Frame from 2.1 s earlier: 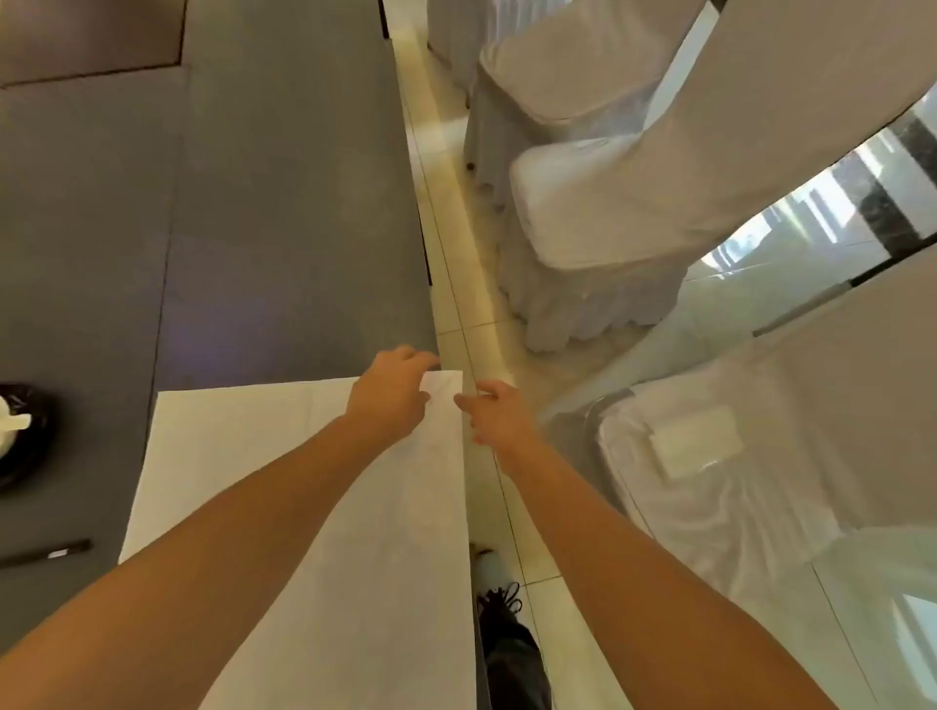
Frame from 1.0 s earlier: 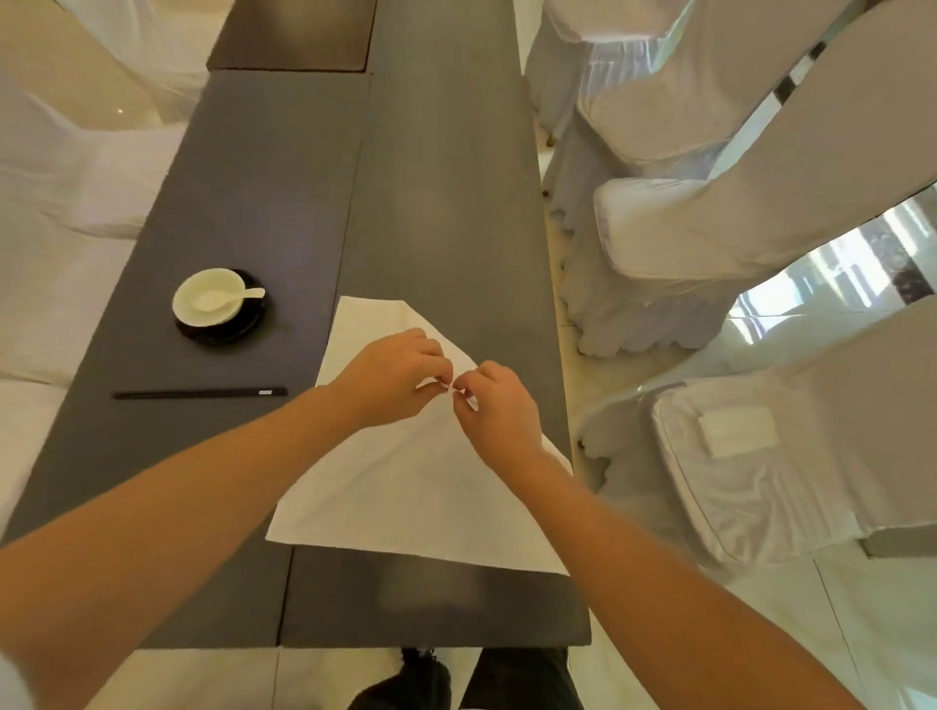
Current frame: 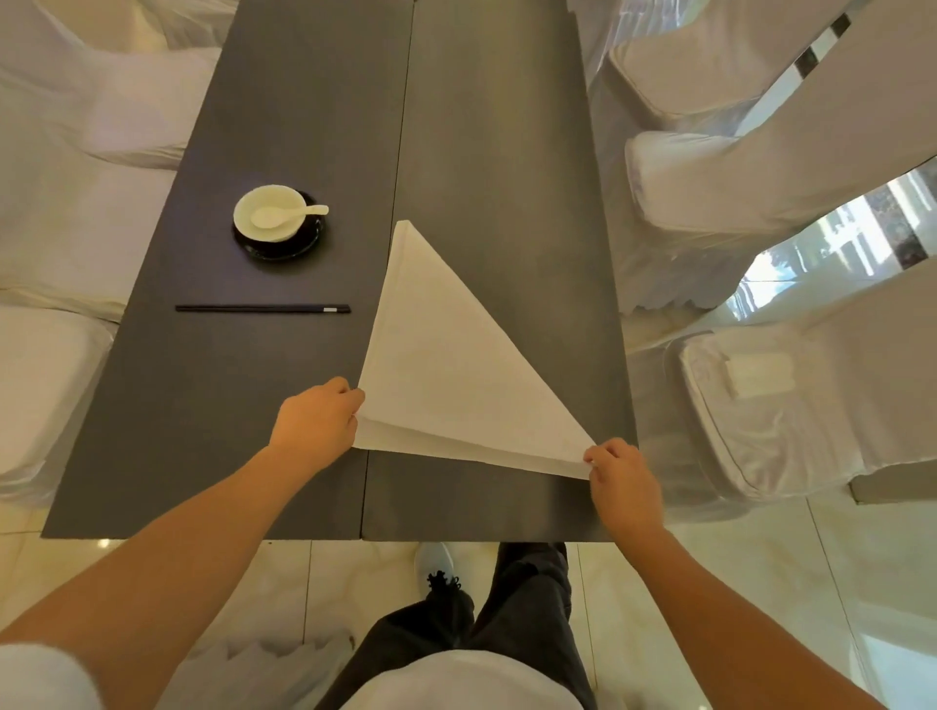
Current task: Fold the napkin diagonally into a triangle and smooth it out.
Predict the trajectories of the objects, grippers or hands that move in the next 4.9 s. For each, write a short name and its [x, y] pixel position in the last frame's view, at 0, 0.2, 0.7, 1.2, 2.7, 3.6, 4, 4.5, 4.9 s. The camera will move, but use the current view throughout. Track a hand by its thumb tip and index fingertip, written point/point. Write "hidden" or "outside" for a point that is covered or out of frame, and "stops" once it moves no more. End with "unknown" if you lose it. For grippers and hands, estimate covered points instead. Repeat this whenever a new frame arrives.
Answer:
white cloth napkin: [447, 373] [449, 377] [453, 382] [452, 389] [453, 386] [452, 389] [454, 391] stops
left hand: [348, 409]/[346, 414] [354, 421]/[351, 426] [365, 437]/[363, 434] [343, 453]/[341, 460] [349, 451]/[345, 451] [341, 465]/[346, 456] [352, 474]/[350, 458] [347, 453]/[346, 450] [380, 449]/[373, 433]
right hand: [591, 465]/[588, 455] [607, 481]/[604, 471] [622, 476]/[621, 486] [631, 485]/[628, 495] [618, 471]/[622, 482] [612, 506]/[608, 493] [627, 513]/[624, 499] [618, 503]/[613, 486] [615, 500]/[608, 480]

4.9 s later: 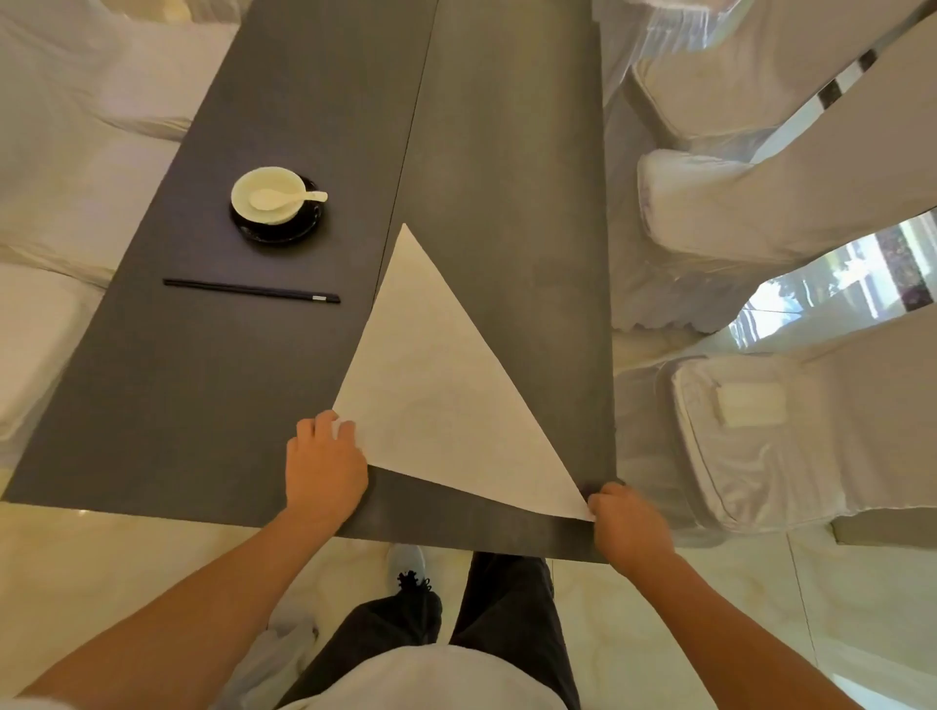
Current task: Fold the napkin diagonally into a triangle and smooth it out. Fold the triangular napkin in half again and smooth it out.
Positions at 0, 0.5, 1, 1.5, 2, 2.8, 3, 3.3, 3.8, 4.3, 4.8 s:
white cloth napkin: [439, 395] [435, 394] [448, 384] [448, 382] [443, 373] [449, 377] [448, 383] [455, 384] [441, 380] [441, 381] [446, 346]
left hand: [353, 444]/[348, 427] [575, 542]/[581, 494] [445, 422]/[439, 384] [406, 414]/[390, 378] [415, 411]/[385, 376] [407, 401]/[373, 372] [408, 401]/[374, 371] [431, 394]/[390, 376] [563, 414]/[518, 400] [562, 410]/[517, 394] [426, 400]/[395, 398]
right hand: [587, 518]/[582, 497] [532, 545]/[566, 496] [516, 562]/[576, 504] [512, 571]/[576, 498] [440, 436]/[437, 400] [480, 405]/[436, 393] [453, 283]/[430, 257] [471, 354]/[442, 318] [473, 317]/[440, 307] [409, 229]/[405, 212] [399, 186]/[402, 192]

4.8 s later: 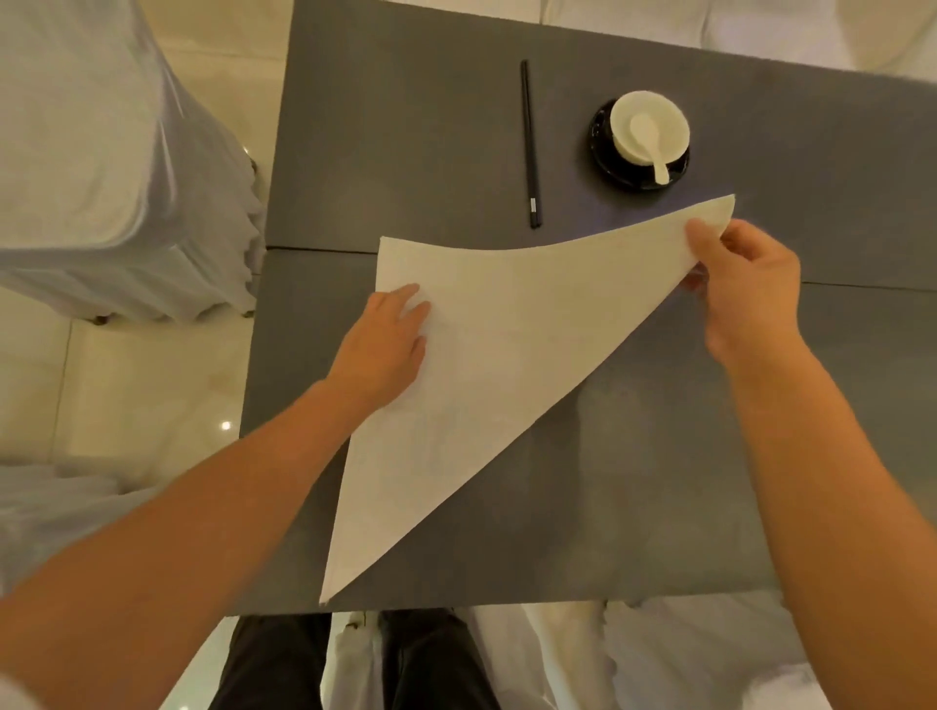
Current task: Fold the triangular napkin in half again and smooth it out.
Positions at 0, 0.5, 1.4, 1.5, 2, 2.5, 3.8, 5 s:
white cloth napkin: [483, 344] [431, 396] [411, 409] [406, 411] [407, 410] [405, 416] [409, 403] [406, 401]
left hand: [419, 335]/[419, 301] [372, 259]/[360, 240] [376, 244]/[373, 230] [378, 247]/[370, 230] [393, 256]/[386, 230] [386, 249]/[378, 236] [430, 428]/[471, 385] [406, 285]/[424, 240]
right hand: [691, 224]/[681, 229] [392, 489]/[390, 489] [332, 574]/[347, 550] [330, 579]/[345, 557] [340, 563]/[344, 573] [337, 584]/[320, 595] [447, 415]/[491, 394] [391, 313]/[444, 300]

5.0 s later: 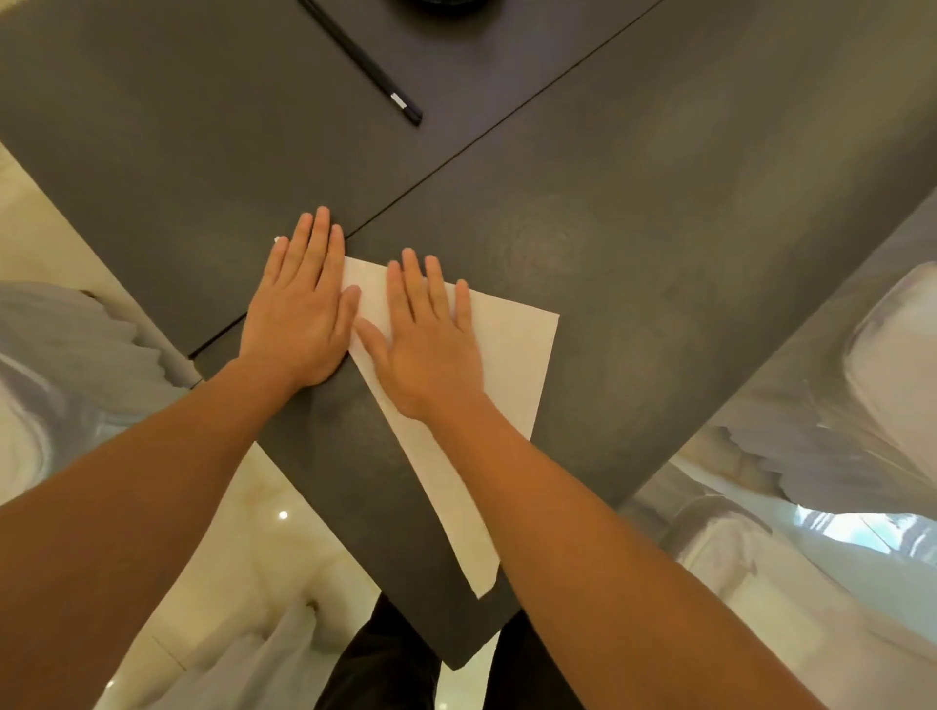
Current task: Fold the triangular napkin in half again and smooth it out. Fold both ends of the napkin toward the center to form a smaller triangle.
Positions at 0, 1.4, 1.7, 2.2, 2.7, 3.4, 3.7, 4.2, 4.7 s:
white cloth napkin: [447, 384] [440, 384] [441, 393] [452, 358] [473, 334] [476, 324] [475, 331] [458, 345] [434, 335]
left hand: [354, 281]/[330, 224] [573, 368]/[496, 361] [518, 509]/[441, 506] [525, 467]/[448, 455] [538, 524]/[482, 492] [483, 493]/[481, 480] [472, 473]/[471, 429] [469, 440]/[476, 423] [456, 400]/[453, 387]
right hand: [367, 319]/[400, 266] [555, 385]/[536, 318] [547, 399]/[532, 319] [538, 411]/[510, 350] [527, 323]/[500, 270] [504, 487]/[489, 469] [502, 447]/[489, 448] [476, 385]/[490, 404] [390, 271]/[413, 284]

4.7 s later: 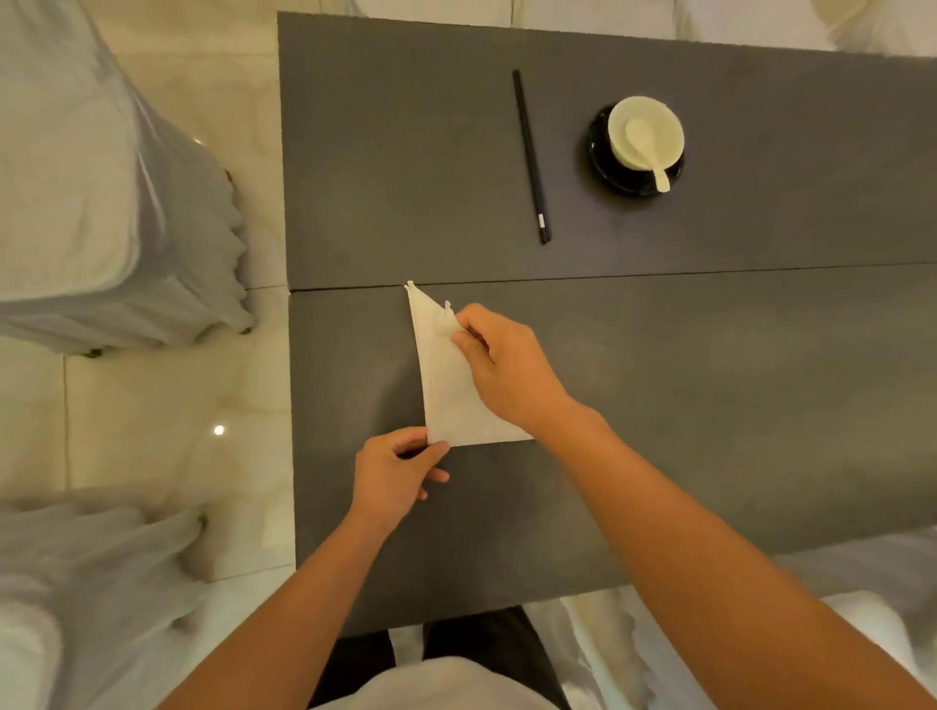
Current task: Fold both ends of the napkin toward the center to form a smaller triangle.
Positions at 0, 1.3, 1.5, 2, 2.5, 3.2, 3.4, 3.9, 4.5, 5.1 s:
white cloth napkin: [461, 389] [457, 379] [457, 379] [456, 380] [463, 371] stops
left hand: [443, 442]/[448, 432] [448, 427]/[449, 425] [447, 426]/[447, 428] [442, 432]/[439, 434] [434, 441]/[428, 447] [439, 437]/[427, 446] [461, 426]/[458, 433] [583, 420]/[564, 368] [449, 353]/[435, 303] [404, 298]/[389, 256]
right hand: [464, 334]/[472, 350] [402, 304]/[398, 319] [394, 299]/[400, 318] [388, 298]/[410, 310] [435, 378]/[437, 352] [545, 423]/[571, 374] stops

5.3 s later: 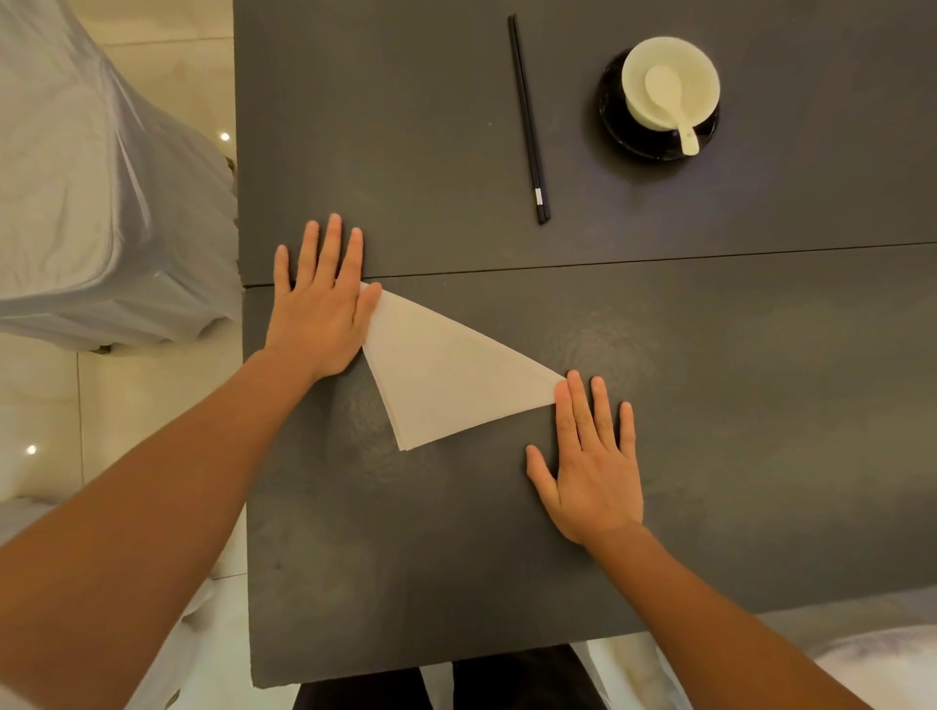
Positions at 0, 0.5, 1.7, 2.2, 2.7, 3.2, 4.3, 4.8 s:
white cloth napkin: [442, 369] [446, 371] [447, 371] [448, 352] [462, 338] stops
left hand: [372, 280]/[350, 230] [371, 295]/[336, 258] [438, 429]/[428, 349] [387, 406]/[397, 379] [396, 381]/[381, 352] [399, 362]/[385, 367] [405, 441]/[390, 374] [420, 421]/[396, 359]
right hand: [533, 443]/[566, 384] [535, 443]/[567, 384] [558, 442]/[525, 404] [552, 445]/[545, 438] [520, 288]/[502, 306] [487, 291]/[487, 307] [418, 398]/[427, 334] [416, 417]/[402, 361]

